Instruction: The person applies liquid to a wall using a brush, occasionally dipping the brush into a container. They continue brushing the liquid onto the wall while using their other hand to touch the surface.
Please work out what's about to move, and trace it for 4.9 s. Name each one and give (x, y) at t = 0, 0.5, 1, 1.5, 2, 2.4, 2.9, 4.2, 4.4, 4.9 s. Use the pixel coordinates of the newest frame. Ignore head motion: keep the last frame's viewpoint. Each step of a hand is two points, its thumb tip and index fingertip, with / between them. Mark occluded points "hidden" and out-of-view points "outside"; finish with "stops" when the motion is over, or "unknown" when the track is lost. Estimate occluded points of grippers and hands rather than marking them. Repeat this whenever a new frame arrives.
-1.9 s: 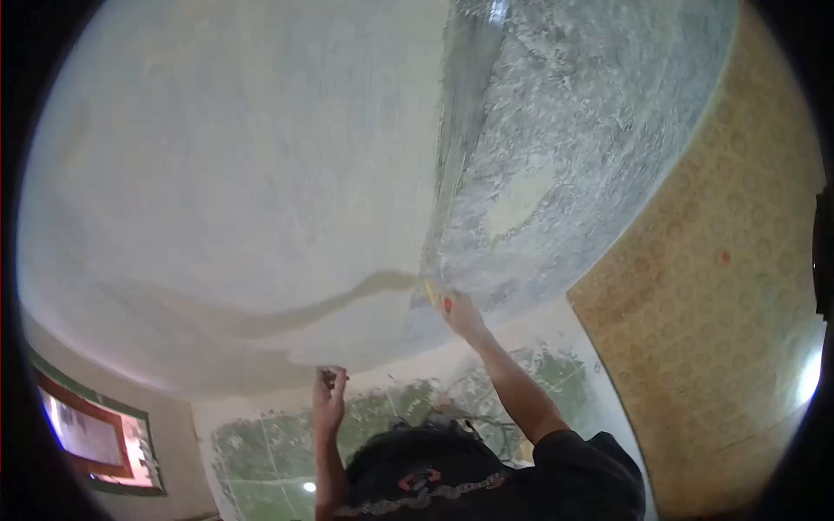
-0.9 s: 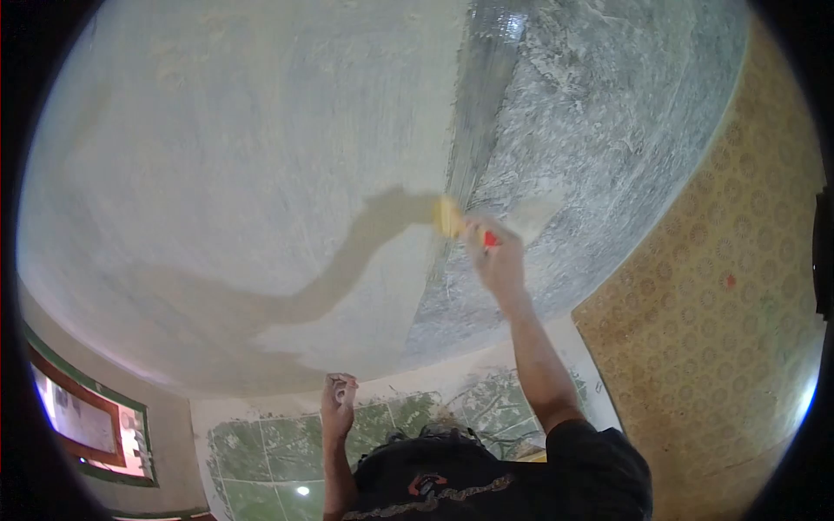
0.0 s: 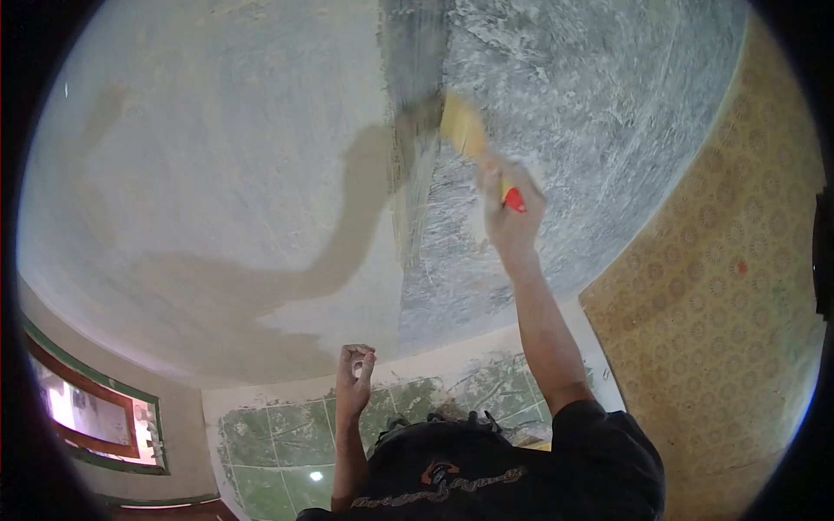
yellow paintbrush with red handle tip: (477, 148) (437, 296) (450, 213) (456, 165) (423, 273) (430, 175) (422, 184) (424, 290) (434, 205) (424, 297)
left hand: (371, 355)/(368, 354) (380, 358)/(375, 355) (365, 306)/(356, 289) (303, 260)/(277, 224) (302, 271)/(274, 233) (301, 274)/(274, 234) (302, 275)/(276, 234) (291, 268)/(270, 236) (295, 257)/(275, 223) (316, 247)/(300, 204)
right hand: (480, 174)/(479, 160) (440, 298)/(439, 296) (459, 237)/(456, 235) (477, 204)/(457, 195) (441, 272)/(430, 276) (451, 207)/(438, 202) (452, 189)/(430, 191) (442, 287)/(430, 286) (457, 219)/(439, 214) (437, 296)/(426, 295)

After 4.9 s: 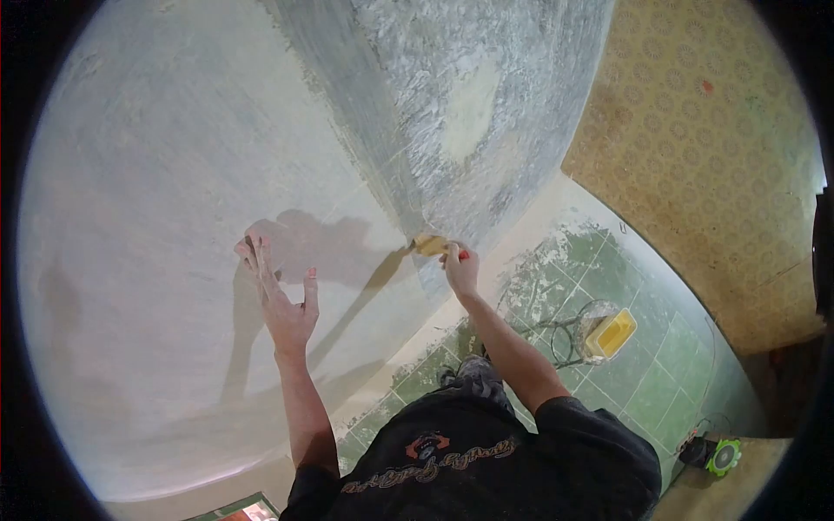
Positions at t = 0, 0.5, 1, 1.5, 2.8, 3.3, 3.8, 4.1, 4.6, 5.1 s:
yellow paintbrush with red handle tip: (439, 247) (420, 187) (422, 197) (438, 262) (482, 323) (601, 345) (661, 341) (627, 338) (609, 336) (612, 337)
left hand: (308, 269)/(262, 237) (307, 263)/(266, 234) (308, 267)/(267, 234) (309, 269)/(265, 238) (411, 394)/(398, 380) (549, 424)/(545, 422) (598, 369)/(597, 367) (586, 345)/(583, 341) (590, 335)/(587, 332) (591, 334)/(587, 333)
right hand: (452, 239)/(440, 244) (452, 206)/(432, 210) (448, 193)/(426, 195) (450, 245)/(436, 248) (515, 316)/(500, 320) (630, 335)/(616, 344) (674, 345)/(667, 345) (635, 340)/(631, 340) (612, 337)/(610, 338) (619, 340)/(614, 340)

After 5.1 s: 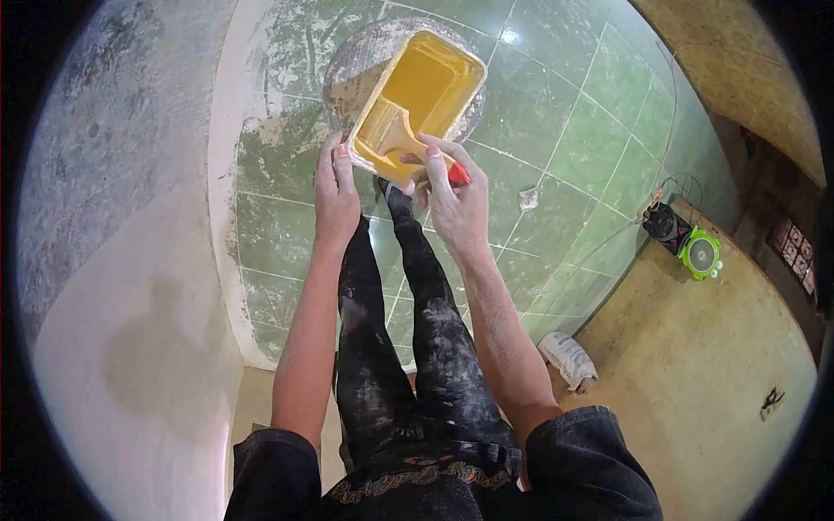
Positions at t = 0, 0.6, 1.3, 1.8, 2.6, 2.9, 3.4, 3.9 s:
yellow paintbrush with red handle tip: (404, 139) (391, 127) (407, 140) (441, 156) hidden hidden hidden hidden
left hand: (338, 148)/(345, 135) (337, 148)/(340, 134) (339, 149)/(343, 134) (334, 152)/(329, 137) outside outside unknown
right hand: (432, 148)/(420, 141) (400, 134)/(404, 130) (442, 156)/(430, 144) (490, 191)/(474, 172) outside/(141, 511) unknown

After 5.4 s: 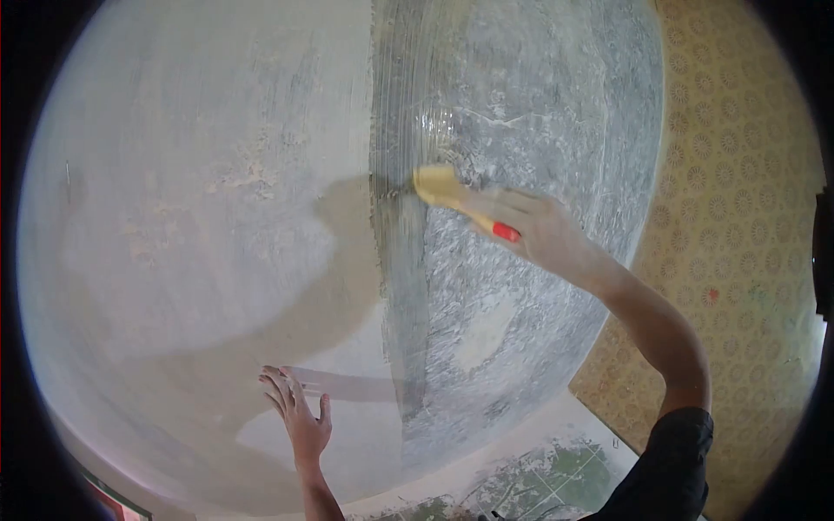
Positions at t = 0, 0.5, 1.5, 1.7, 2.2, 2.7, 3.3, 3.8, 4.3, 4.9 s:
yellow paintbrush with red handle tip: (456, 198) hidden hidden (484, 18) (459, 267) (463, 68) (471, 156) (449, 300) (484, 25) (476, 313)
right hand: (483, 216)/(466, 192) outside unknown

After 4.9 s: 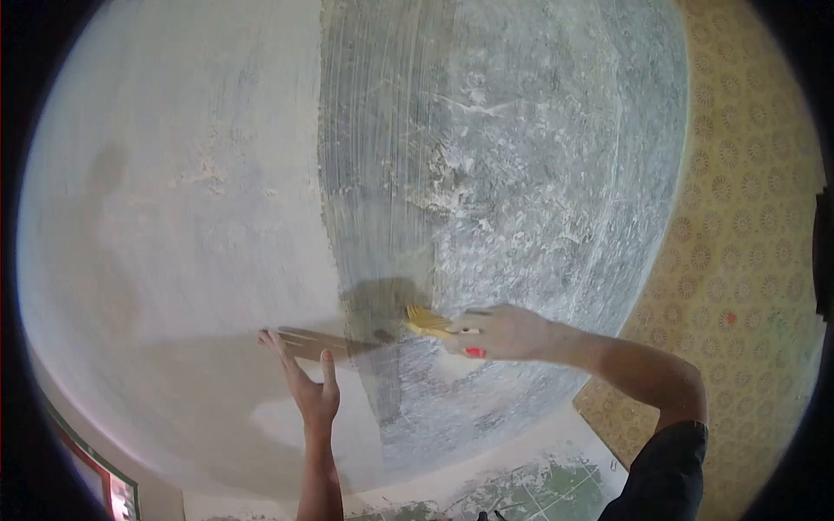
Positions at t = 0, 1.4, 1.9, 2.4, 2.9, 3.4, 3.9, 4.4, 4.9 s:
yellow paintbrush with red handle tip: (438, 328) (435, 83) (426, 146) (427, 285) outside (447, 199) outside (408, 139) (386, 21)
right hand: (455, 342)/(453, 327) (444, 113)/(438, 102) (443, 152)/(443, 142) (445, 314)/(445, 300) outside (478, 209)/(469, 200) outside (409, 129)/(428, 134) (393, 45)/(380, 31)

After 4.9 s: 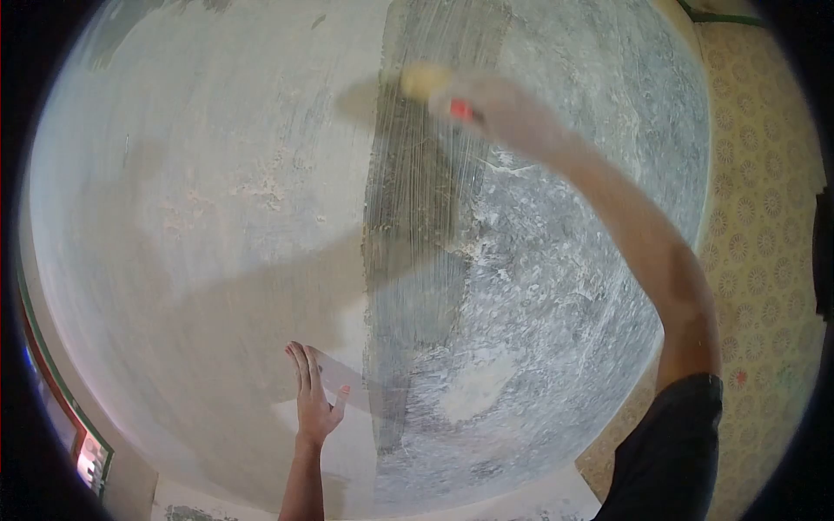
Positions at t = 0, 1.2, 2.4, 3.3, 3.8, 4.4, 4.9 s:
yellow paintbrush with red handle tip: (434, 90) (499, 31) (483, 150) (437, 281) (453, 236) (474, 178) (439, 358)
right hand: (437, 111)/(428, 97) (524, 24)/(519, 16) (498, 192)/(495, 188) (439, 309)/(440, 301) (480, 74)/(476, 65) (494, 187)/(486, 166) (443, 367)/(443, 356)

